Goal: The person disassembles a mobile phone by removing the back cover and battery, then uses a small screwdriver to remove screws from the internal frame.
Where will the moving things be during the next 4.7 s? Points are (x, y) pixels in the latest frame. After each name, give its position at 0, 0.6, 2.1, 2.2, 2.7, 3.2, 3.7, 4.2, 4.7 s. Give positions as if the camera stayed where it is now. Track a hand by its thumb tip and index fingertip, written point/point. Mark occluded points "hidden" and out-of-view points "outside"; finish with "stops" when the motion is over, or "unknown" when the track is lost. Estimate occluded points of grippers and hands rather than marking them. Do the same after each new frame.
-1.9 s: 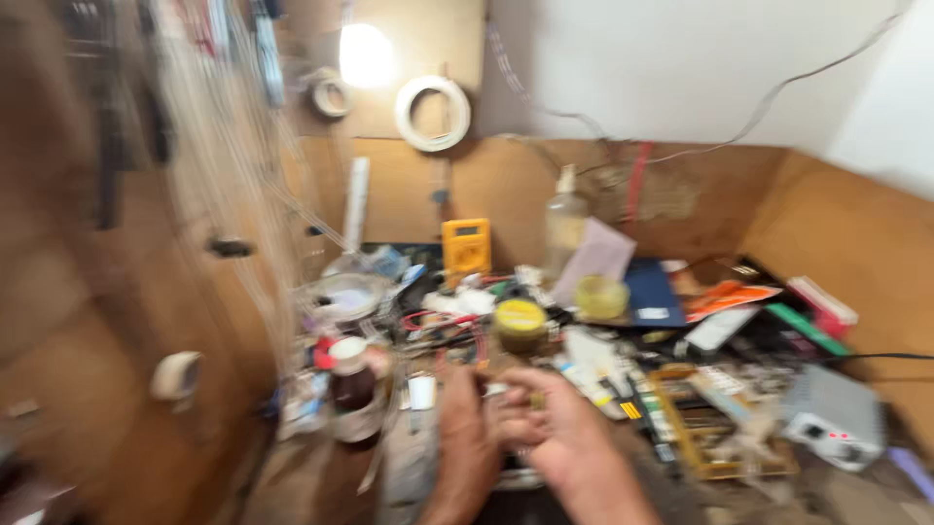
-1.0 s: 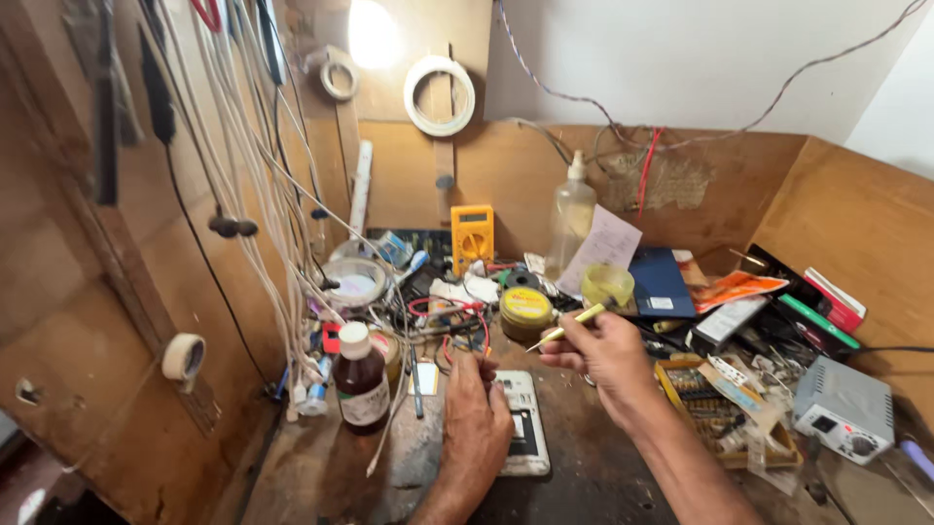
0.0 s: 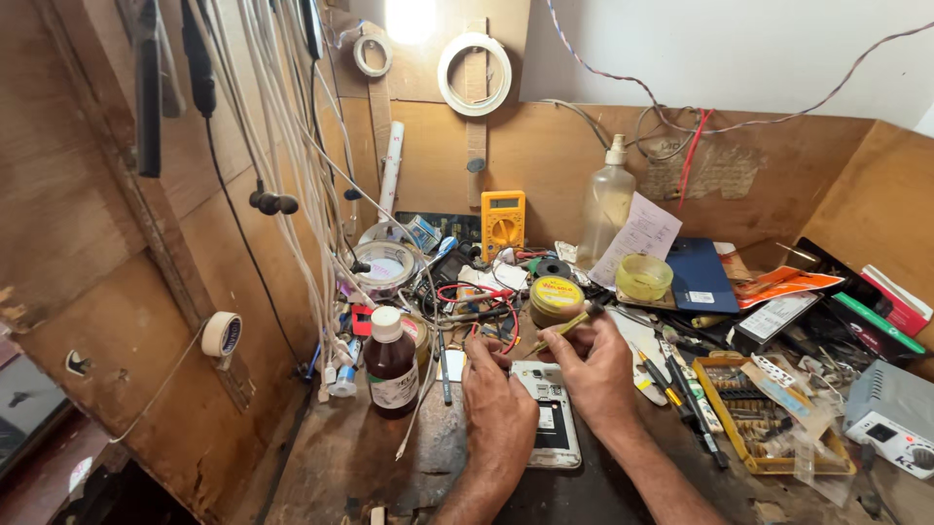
small yellow screwdriver: (565, 327) (542, 324) (522, 311) (525, 306) (525, 320) (573, 311) (581, 349) stops
left hand: (509, 377)/(495, 345) (508, 376)/(490, 344) (502, 379)/(487, 342) (506, 382)/(489, 344) (509, 381)/(486, 342) (505, 379)/(489, 345) (517, 363)/(503, 339) (513, 374)/(511, 341) (511, 368)/(517, 340)
right hand: (546, 333)/(556, 311) (532, 337)/(561, 285) (515, 323)/(521, 275) (519, 322)/(526, 277) (519, 324)/(531, 275) (567, 326)/(593, 276) (575, 354)/(604, 308) stops

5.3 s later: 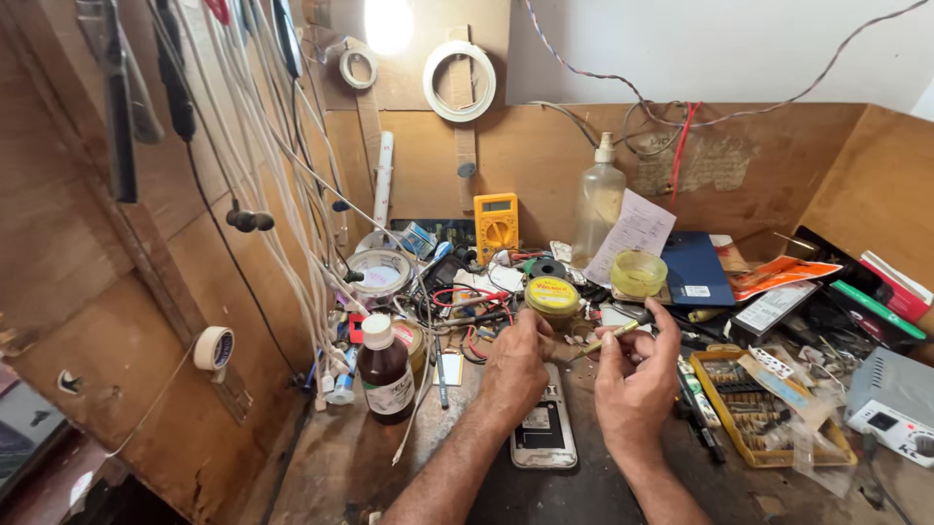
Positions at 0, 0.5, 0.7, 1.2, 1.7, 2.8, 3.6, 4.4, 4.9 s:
small yellow screwdriver: (613, 335) (609, 334) (608, 335) (584, 331) (578, 331) (567, 324) stops
left hand: (534, 349)/(541, 330) (535, 375)/(525, 340) (553, 402)/(530, 351) (548, 400)/(522, 352) (544, 401)/(519, 357) (549, 397)/(525, 353) stops
right hand: (608, 335)/(648, 301) (603, 335)/(641, 300) (599, 336)/(639, 301) (578, 331)/(606, 288) (569, 332)/(594, 292) (559, 336)/(577, 281) (554, 337)/(571, 281) (556, 337)/(575, 288) (548, 340)/(576, 286)

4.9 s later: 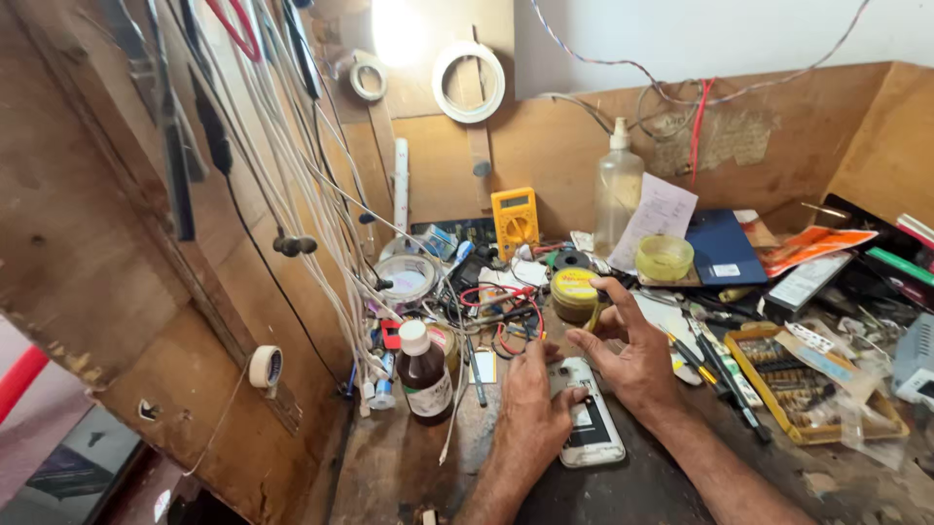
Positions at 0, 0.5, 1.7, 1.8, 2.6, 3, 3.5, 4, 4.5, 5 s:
left hand: (579, 392)/(552, 348) (583, 356)/(581, 341) (587, 339)/(589, 332) (588, 339)/(589, 331) (576, 344)/(587, 335) (584, 343)/(583, 334) (581, 344)/(580, 334) (582, 346)/(580, 334) (535, 324)/(544, 311) (524, 325)/(537, 314)
right hand: (573, 335)/(596, 280) (579, 326)/(595, 280) (583, 320)/(588, 279) (585, 322)/(587, 279) (584, 321)/(582, 277) (576, 320)/(578, 279) (576, 322)/(578, 281) (581, 324)/(579, 283) (576, 326)/(581, 279) (580, 315)/(584, 276)

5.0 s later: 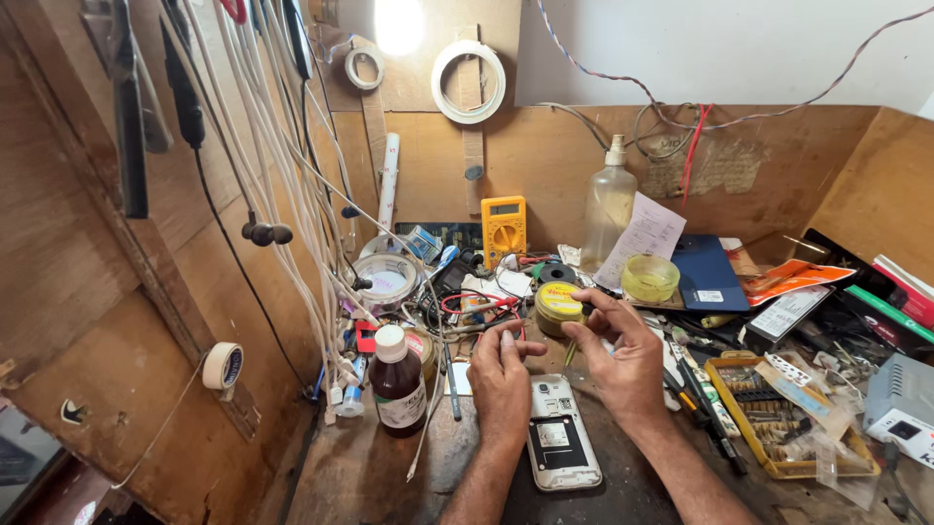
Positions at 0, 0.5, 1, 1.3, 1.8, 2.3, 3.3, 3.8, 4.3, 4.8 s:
small yellow screwdriver: (576, 335) (576, 337) (577, 336) (592, 334) (598, 334) (577, 357) (552, 359) (589, 314) (592, 330) (582, 335)
left hand: (506, 335)/(520, 324) (507, 337)/(520, 326) (507, 336)/(521, 327) (520, 342)/(526, 329) (566, 404)/(551, 362) (560, 413)/(530, 353) (555, 410)/(530, 359) (557, 412)/(531, 361) (551, 410)/(532, 359) (543, 408)/(533, 364)
right hand: (564, 329)/(572, 290) (570, 333)/(579, 288) (571, 335)/(585, 280) (596, 327)/(613, 279) (586, 340)/(607, 291) (563, 370)/(569, 360) (559, 377)/(568, 361) (587, 326)/(576, 320) (581, 337)/(611, 289) (571, 340)/(598, 290)

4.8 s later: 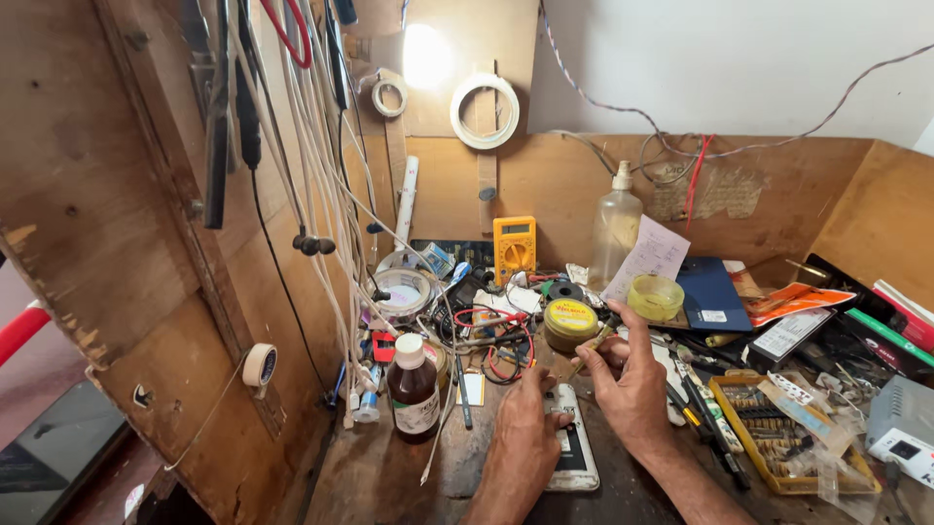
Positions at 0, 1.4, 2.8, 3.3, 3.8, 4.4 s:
small yellow screwdriver: (594, 347) (587, 352) (579, 349) (589, 345) (597, 367) (570, 372)
right hand: (584, 352)/(610, 304) (580, 353)/(605, 305) (571, 339)/(582, 299) (596, 341)/(605, 293) (573, 377)/(584, 372) (572, 380)/(581, 372)

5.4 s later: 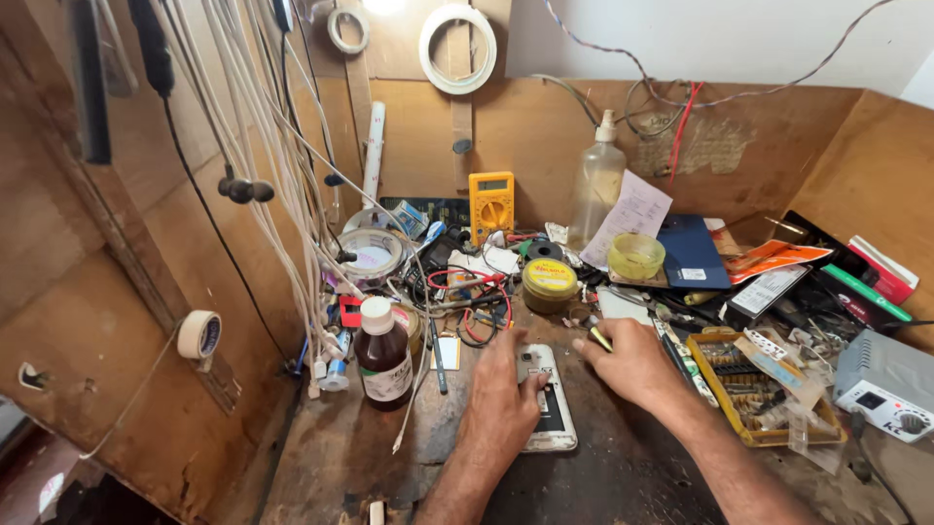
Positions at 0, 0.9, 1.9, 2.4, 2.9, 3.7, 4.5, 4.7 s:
small yellow screwdriver: (601, 340) (593, 362) (616, 356) (611, 358) (611, 358) (648, 336) (574, 337) (576, 356)
white phone without back cover: (544, 400) (542, 389) (537, 361) (536, 364) (537, 365) (527, 361) (519, 362) (515, 363)
left hand: (539, 375)/(521, 333) (547, 359)/(538, 349) (485, 318)/(525, 321) (458, 311)/(526, 318) (470, 317)/(524, 324) (511, 330)/(509, 319) (551, 394)/(516, 333) (550, 394)/(514, 331)
right hand: (577, 342)/(595, 344) (562, 363)/(573, 377) (652, 330)/(631, 334) (638, 333)/(629, 341) (639, 332)/(630, 340) (638, 328)/(646, 335) (584, 350)/(576, 339) (560, 355)/(563, 342)

